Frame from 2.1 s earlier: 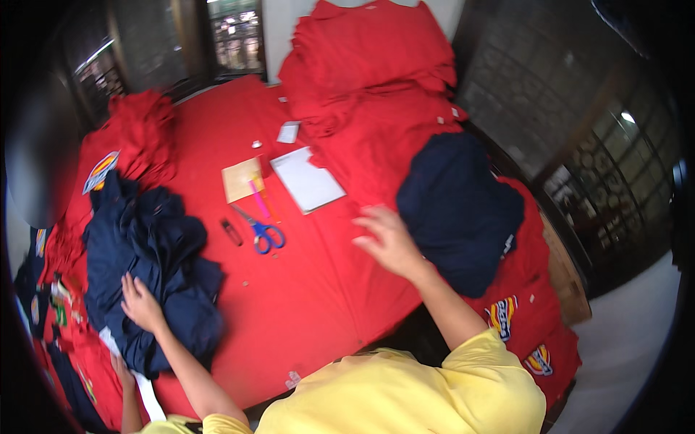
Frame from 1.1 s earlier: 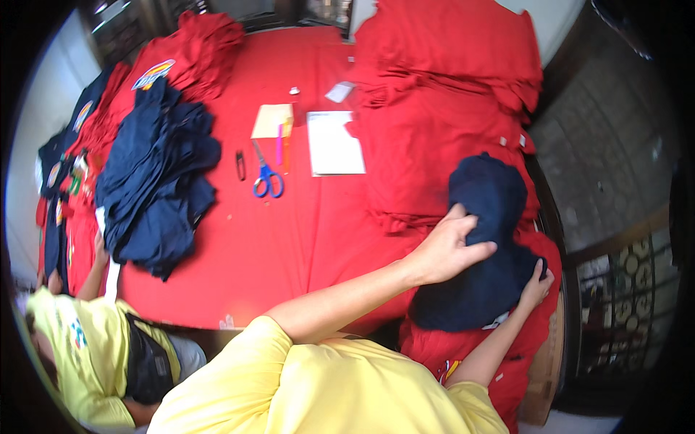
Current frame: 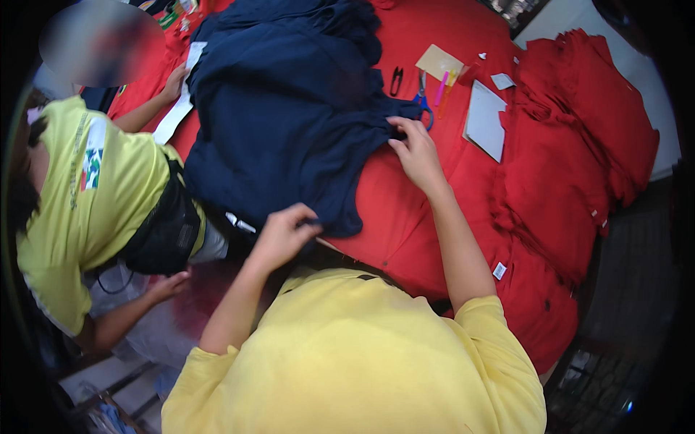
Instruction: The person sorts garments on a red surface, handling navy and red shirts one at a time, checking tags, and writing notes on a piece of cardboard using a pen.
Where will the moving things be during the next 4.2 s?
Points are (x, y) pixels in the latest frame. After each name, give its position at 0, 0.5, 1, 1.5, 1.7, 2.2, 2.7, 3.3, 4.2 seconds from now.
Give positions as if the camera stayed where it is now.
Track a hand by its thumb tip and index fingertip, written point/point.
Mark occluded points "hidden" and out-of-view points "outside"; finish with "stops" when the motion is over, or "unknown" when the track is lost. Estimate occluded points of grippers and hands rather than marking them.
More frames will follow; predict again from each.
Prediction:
stack of navy shirts: (288, 136) (284, 112) (282, 112) (297, 133) (305, 130) (283, 34) (289, 42) stops
left hand: (314, 225)/(309, 216) (293, 184)/(286, 174) (174, 66)/(188, 67) (228, 93)/(206, 77) (250, 90)/(231, 85) outside unknown
right hand: (387, 144)/(385, 125) (325, 189)/(320, 172) (391, 155)/(389, 136) (399, 147)/(384, 145) (396, 174)/(392, 165) (414, 190)/(413, 182) (406, 123)/(407, 114) (394, 117)/(400, 103) (404, 125)/(409, 113)

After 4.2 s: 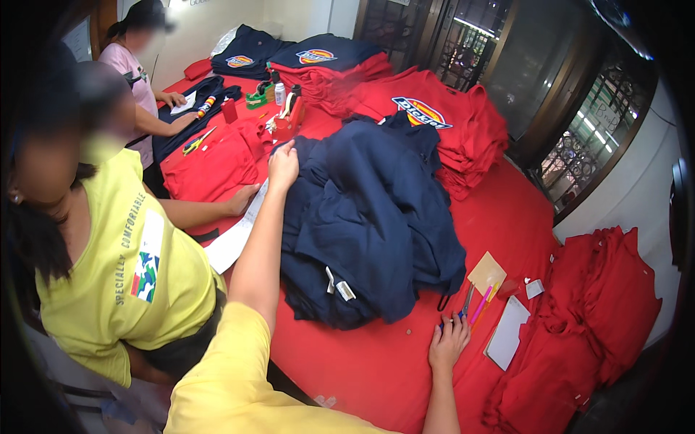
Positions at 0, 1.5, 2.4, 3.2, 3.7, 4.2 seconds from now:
ballpoint pen: hidden (458, 263) (450, 433) outside outside outside
left hand: (288, 146)/(285, 139) (420, 261)/(424, 252) (413, 415)/(413, 405) (408, 416)/(406, 409) (408, 416)/(406, 413) (420, 396)/(433, 388)
right hand: (435, 327)/(443, 317) (459, 343)/(458, 312) (441, 413)/(440, 406) (435, 415)/(436, 412) (430, 411)/(432, 411) (436, 413)/(438, 412)

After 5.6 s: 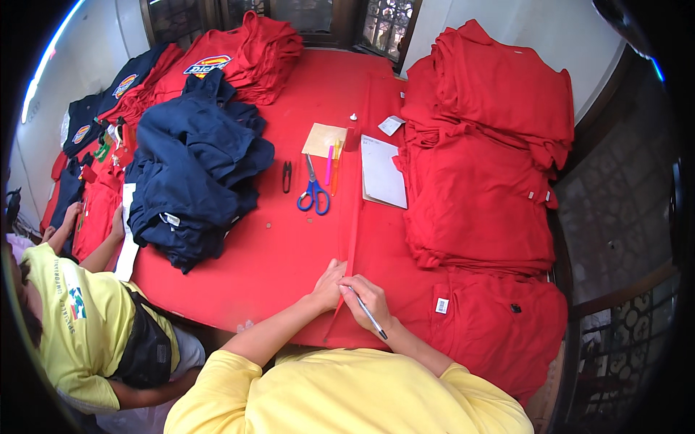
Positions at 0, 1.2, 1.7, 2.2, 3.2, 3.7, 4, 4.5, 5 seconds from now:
ballpoint pen: (369, 315) (374, 315) (370, 316) (349, 298) (336, 308) (387, 261) (382, 264) (361, 283) (338, 283)
grey cardboard with notes: hidden hidden hidden (283, 261) (306, 252) (364, 214) (365, 219) (337, 243) (333, 234)
red table cover cloth: (378, 244) (378, 244) (377, 240) (341, 244) (364, 253) (377, 295) (371, 301) (368, 238) (374, 227)
left hand: (356, 289)/(355, 279) (351, 293)/(352, 282) (354, 275)/(351, 271) (259, 240)/(258, 237) (291, 224)/(297, 225) (353, 316)/(351, 300) (353, 338)/(360, 307) (357, 322)/(362, 325) (358, 306)/(356, 306)
right hand: (343, 288)/(342, 283) (348, 288)/(346, 283) (347, 287)/(344, 282) (327, 275)/(326, 265) (326, 293)/(320, 272) (385, 244)/(367, 218) (379, 249)/(366, 221) (358, 271)/(351, 249) (353, 267)/(348, 252)

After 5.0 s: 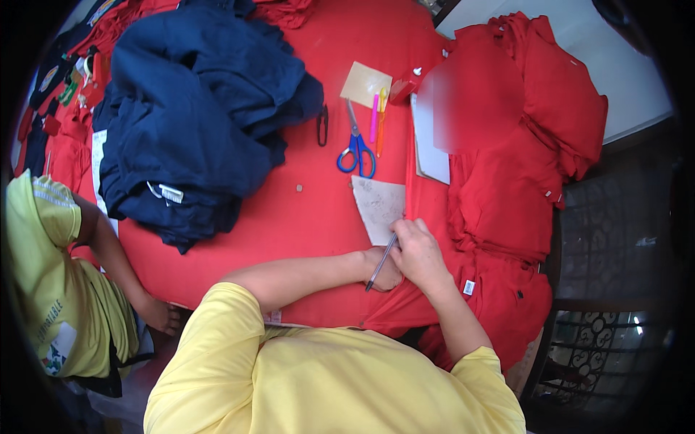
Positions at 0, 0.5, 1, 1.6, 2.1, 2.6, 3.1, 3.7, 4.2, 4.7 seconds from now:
ballpoint pen: (381, 263) (398, 263) (430, 262) (416, 270) (428, 306) (428, 305) (389, 277) (410, 270) (426, 275) (429, 277)
grey cardboard with notes: (379, 206) (384, 206) (419, 199) (416, 204) (430, 193) (416, 202) (361, 192) (384, 128) (394, 129) (394, 131)
tan cardboard with notes: (419, 216) (419, 216) (419, 216) (388, 258) (417, 233) (409, 221) (393, 187) (381, 161) stops
red table cover cloth: (428, 206) (428, 207) (411, 282) (406, 288) (398, 299) (408, 299) (428, 214) (423, 205) stops
left hand: (385, 280)/(381, 279) (387, 281)/(383, 282) (347, 284)/(367, 276) (389, 229)/(382, 212) (415, 188)/(414, 199) (393, 292)/(394, 289) (395, 286)/(401, 280) (417, 232)/(428, 217) (386, 179)/(390, 167) (390, 176)/(388, 172)
right hand: (397, 245)/(397, 230) (396, 248)/(401, 232) (417, 232)/(430, 223) (410, 245)/(423, 227) (404, 284)/(408, 266) (395, 280)/(403, 265) (365, 257)/(369, 243) (409, 239)/(418, 232) (418, 244)/(424, 237) (415, 245)/(422, 238)

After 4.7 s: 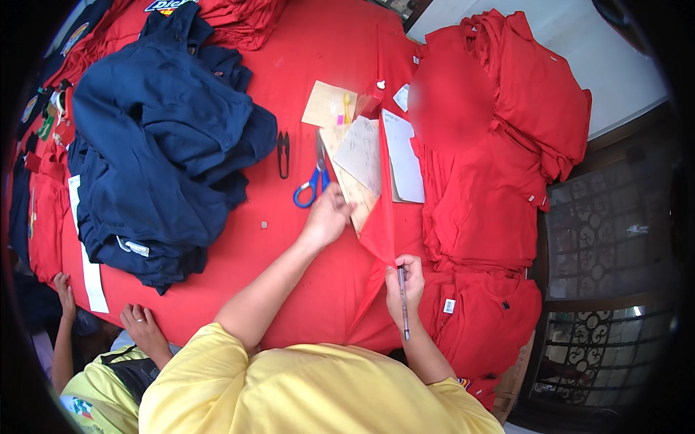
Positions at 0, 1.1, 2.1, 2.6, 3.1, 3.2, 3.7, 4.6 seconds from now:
ballpoint pen: (404, 302) (398, 300) (391, 239) (359, 244) (374, 210) (364, 230) (405, 164) (393, 169)
grey cardboard with notes: (359, 152) (347, 210) (337, 206) (346, 212) (354, 219) (354, 219) hidden hidden
tan cardboard with notes: (351, 187) (350, 260) (332, 260) hidden hidden hidden hidden hidden
white notepad: (404, 157) (404, 157) (404, 157) (404, 157) (395, 172) (390, 188) (389, 191) (389, 194)
red table cover cloth: (391, 230) (395, 236) (373, 269) (402, 241) (385, 272) (375, 275) stops
left hand: (357, 201)/(356, 195) (338, 244)/(340, 240) (319, 241)/(319, 231) (358, 265)/(346, 255) (358, 261)/(356, 249) (357, 260)/(355, 250) (363, 230)/(376, 210) (362, 231)/(374, 212)
right hand: (388, 270)/(395, 263) (380, 272)/(394, 252) (364, 234)/(372, 222) (346, 226)/(352, 217) (375, 197)/(373, 183) (369, 212)/(369, 197) (383, 143)/(374, 143) (379, 155)/(374, 167)

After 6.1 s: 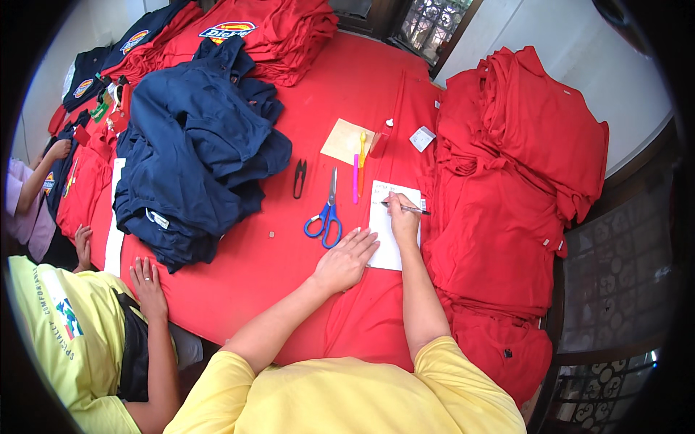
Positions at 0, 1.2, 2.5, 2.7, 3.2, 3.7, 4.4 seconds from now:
ballpoint pen: (406, 207) (414, 208) (375, 205) (384, 201) hidden hidden (379, 199)
pink pen: (355, 178) (355, 178) (355, 178) (355, 178) (355, 178) (356, 164) (350, 158)
right hand: (392, 194)/(387, 204) (403, 195)/(396, 205) (356, 213)/(361, 215) (371, 218)/(384, 201) (348, 194)/(349, 182) (354, 181)/(363, 171) (337, 179)/(345, 169)

